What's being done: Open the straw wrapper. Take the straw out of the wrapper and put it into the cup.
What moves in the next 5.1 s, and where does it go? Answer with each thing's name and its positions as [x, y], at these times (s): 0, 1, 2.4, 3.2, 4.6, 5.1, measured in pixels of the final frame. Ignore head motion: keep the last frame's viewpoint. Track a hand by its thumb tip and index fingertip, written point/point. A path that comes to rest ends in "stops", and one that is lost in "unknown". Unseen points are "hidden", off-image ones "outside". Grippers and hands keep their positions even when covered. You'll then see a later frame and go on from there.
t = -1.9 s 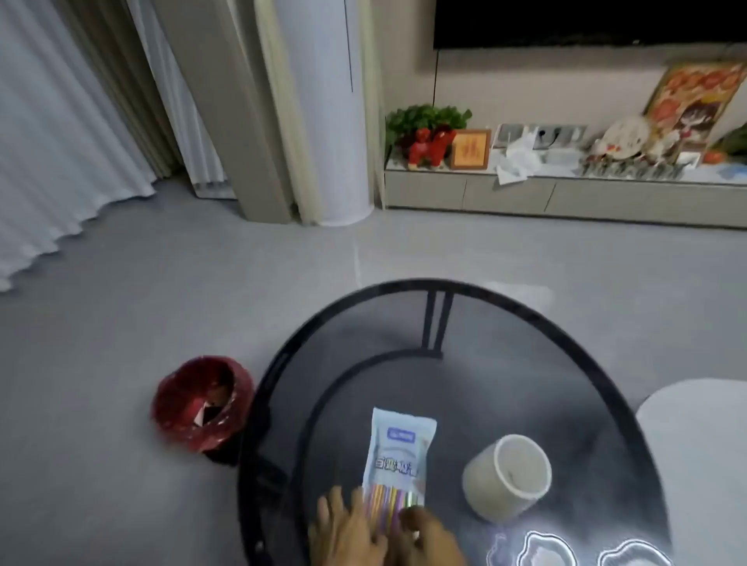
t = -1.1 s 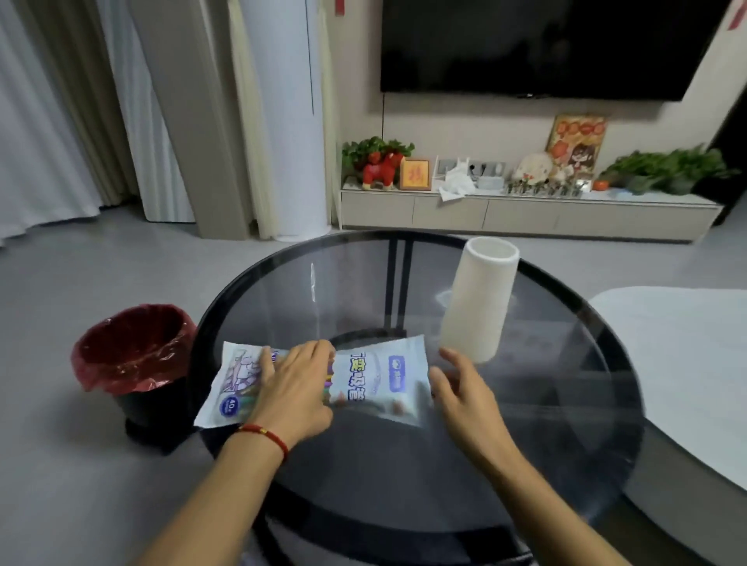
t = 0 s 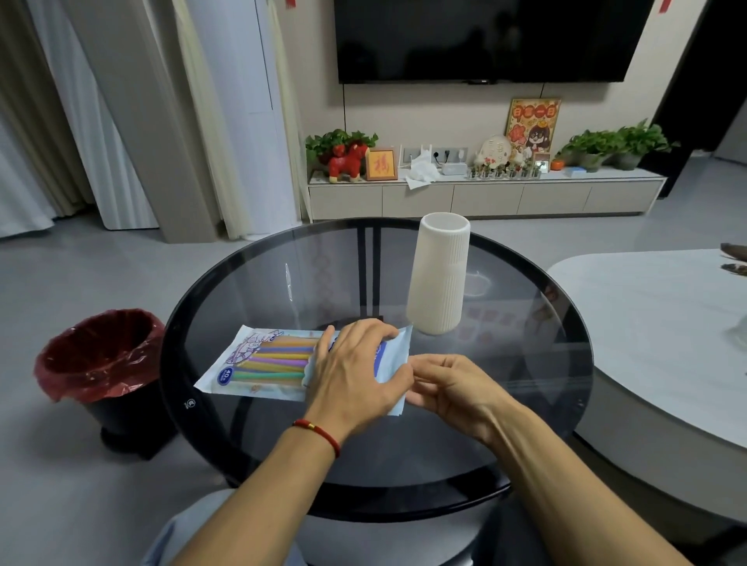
light blue plastic straw packet: [306, 365] [304, 377] [309, 370] [300, 362] [264, 380] [258, 392]
bunch of yellow, green, pink and purple straws: hidden hidden hidden hidden [406, 353] [490, 334]
left hand: [412, 362]/[397, 334] [399, 374]/[390, 374] [383, 369]/[375, 374] [358, 396]/[372, 341] [364, 406]/[353, 342] [422, 364]/[406, 370]
right hand: [397, 367]/[384, 364] [408, 378]/[409, 386] [401, 385]/[420, 390] [389, 369]/[383, 361] [450, 342]/[449, 345] [450, 321]/[451, 340]

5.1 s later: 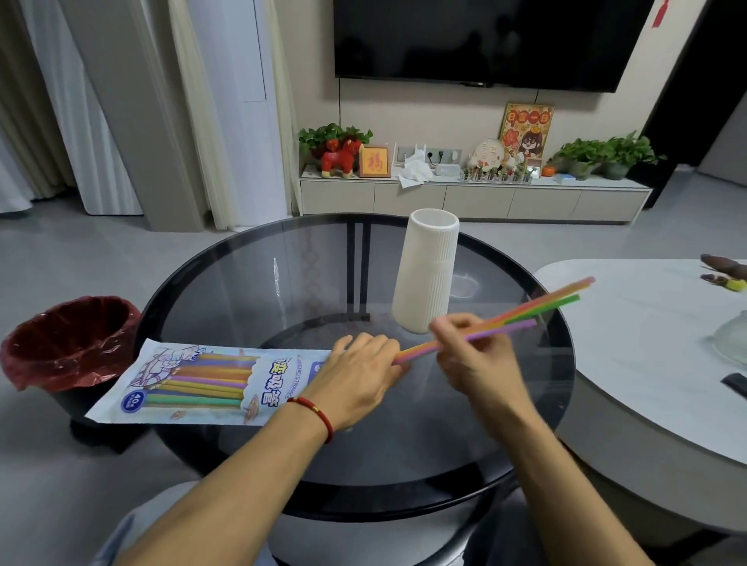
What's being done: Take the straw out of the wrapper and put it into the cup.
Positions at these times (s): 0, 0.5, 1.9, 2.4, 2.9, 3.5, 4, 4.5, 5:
light blue plastic straw packet: [233, 385] [228, 386] [231, 385] [229, 384] [230, 385] [240, 383] [247, 388] [247, 392] [232, 391]
bunch of yellow, green, pink and purple straws: [473, 333] [461, 290] [506, 277] [504, 152] [432, 216] stops
bunch of green, yellow, orange and blue straws: hidden hidden hidden hidden hidden hidden hidden [395, 368] [372, 358]
left hand: [404, 362]/[388, 367] [373, 370]/[361, 347] [358, 354]/[369, 330] [347, 348]/[359, 326] [359, 379]/[349, 326] [341, 418]/[346, 343] [336, 414]/[354, 336] [341, 412]/[349, 327] [329, 417]/[349, 337]
right hand: [433, 319]/[434, 338] [431, 303]/[440, 325] [447, 279]/[441, 301] [452, 189]/[439, 204] [436, 181]/[488, 155] [397, 345]/[387, 347] [354, 380]/[345, 377] [376, 368]/[375, 369] [445, 340]/[440, 338]

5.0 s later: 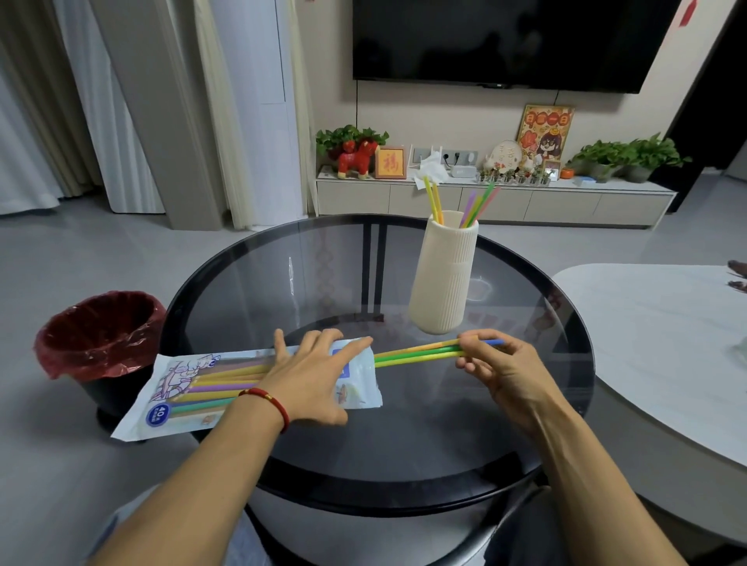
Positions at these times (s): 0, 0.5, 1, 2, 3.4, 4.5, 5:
light blue plastic straw packet: [254, 385] [256, 383] [257, 387] [266, 385] [269, 389] [263, 368] [255, 375]
bunch of green, yellow, orange and blue straws: [391, 357] [435, 348] [504, 326] [598, 191] [461, 214] stops
bunch of orange, yellow, pink and blue straws: hidden hidden hidden hidden hidden [386, 358] [402, 354]
left hand: [347, 414]/[368, 335] [388, 366]/[382, 363] [393, 378]/[384, 369] [391, 339]/[397, 322] [361, 413]/[371, 336] [389, 408]/[388, 329] [385, 367]/[377, 359]
right hand: [464, 341]/[459, 339] [509, 315]/[498, 307] [476, 310]/[467, 332] [532, 186]/[520, 201] [436, 318]/[431, 332] [424, 349]/[422, 348] [478, 317]/[469, 325]

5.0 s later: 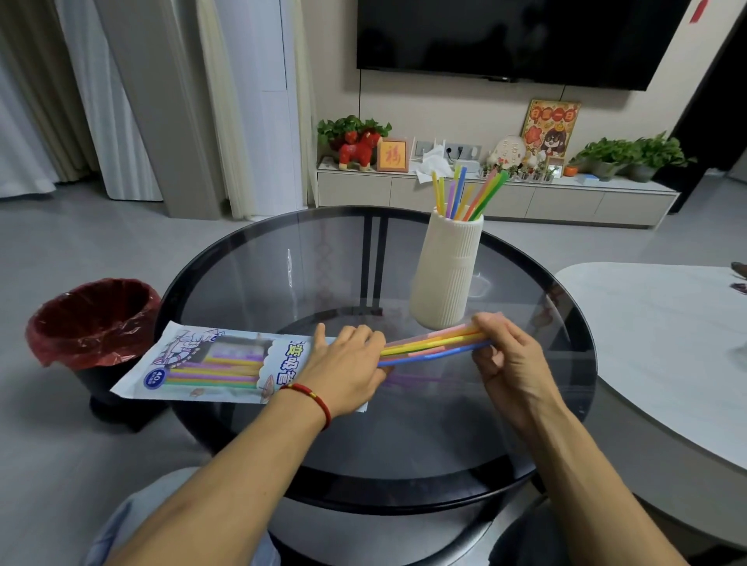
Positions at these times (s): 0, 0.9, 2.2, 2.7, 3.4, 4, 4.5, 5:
bunch of orange, yellow, pink and blue straws: [403, 350] [541, 302] [529, 135] [461, 205] stops
bunch of purple and yellow straws: hidden [390, 376] [390, 376] [390, 376] [390, 376] [381, 368] [383, 386] [405, 358]
left hand: [384, 363]/[376, 354] [376, 372]/[373, 369] [400, 377]/[396, 345] [398, 375]/[394, 341] [357, 437]/[363, 343] [381, 404]/[374, 330] [376, 405]/[377, 329] [411, 384]/[400, 341]
right hand: [481, 314]/[472, 322] [493, 297]/[487, 310] [485, 177]/[484, 192] [458, 146]/[500, 120] [432, 348]/[435, 347] [378, 372]/[384, 376] [383, 393]/[403, 392] [464, 361]/[467, 366]

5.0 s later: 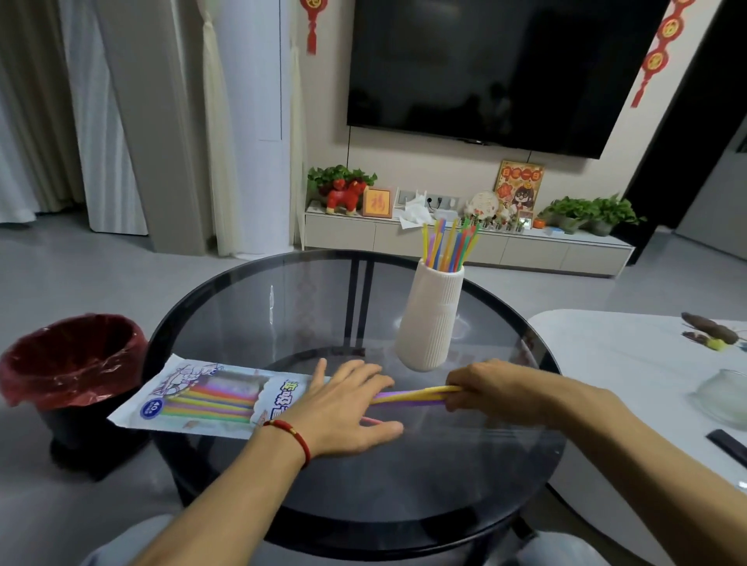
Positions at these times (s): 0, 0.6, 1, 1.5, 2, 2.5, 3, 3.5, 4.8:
light blue plastic straw packet: [243, 403] [242, 404] [237, 402] [239, 403] [242, 401] [243, 401] [244, 400] [258, 400] [252, 396]
bunch of purple and yellow straws: [397, 397] [444, 340] [454, 338] [559, 254] [470, 222] [454, 250] [447, 258] stops
bunch of yellow, purple and pink straws: hidden hidden hidden hidden hidden hidden hidden [386, 415] [377, 402]
left hand: [400, 423]/[389, 382] [400, 397]/[398, 389] [385, 409]/[391, 374] [376, 373]/[387, 346] [366, 375]/[379, 347] [353, 378]/[366, 347] [342, 472]/[349, 371] [331, 434]/[371, 367] [317, 446]/[359, 381]
right hand: [449, 401]/[451, 406] [412, 335]/[405, 362] [436, 343]/[442, 354] [507, 245]/[485, 263] [441, 224]/[455, 244] [451, 187]/[499, 152] [443, 224]/[446, 201] [403, 420]/[410, 420] [425, 399]/[427, 391]

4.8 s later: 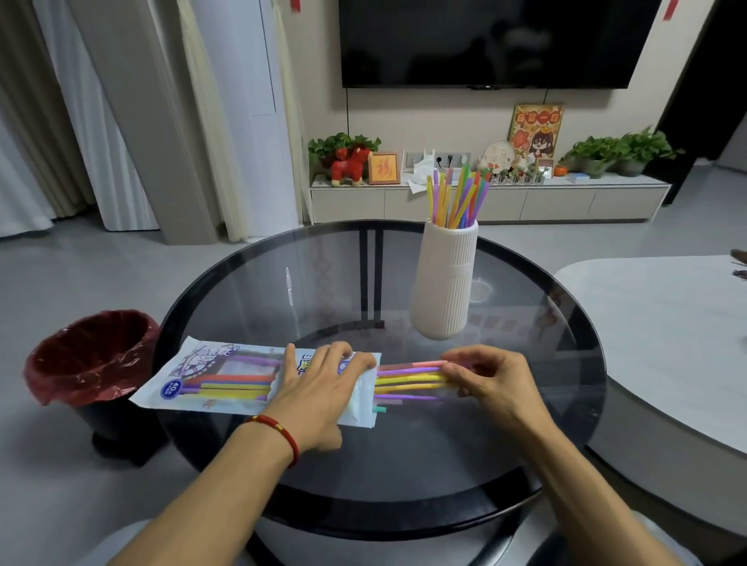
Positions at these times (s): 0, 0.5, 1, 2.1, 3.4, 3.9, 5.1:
light blue plastic straw packet: [259, 382] [256, 387] [249, 394] [240, 396] [242, 396] [243, 395] [266, 393]
bunch of yellow, purple and pink straws: [391, 377] [455, 355] [503, 296] [469, 315] [478, 151] [448, 207] [459, 211]
bunch of red, purple, yellow and teal straws: [386, 403] [386, 403] [386, 403] [386, 403] [386, 403] [386, 403] [399, 386]
left hand: [332, 427]/[371, 356] [406, 384]/[402, 376] [413, 399]/[404, 365] [408, 369]/[409, 354] [388, 349]/[396, 323] [387, 349]/[394, 323] [354, 424]/[377, 336]
right hand: [443, 369]/[444, 361] [522, 322]/[511, 297] [464, 287]/[456, 313] [447, 307]/[453, 333] [444, 166]/[463, 187] [448, 177]/[449, 167] [412, 372]/[409, 375]

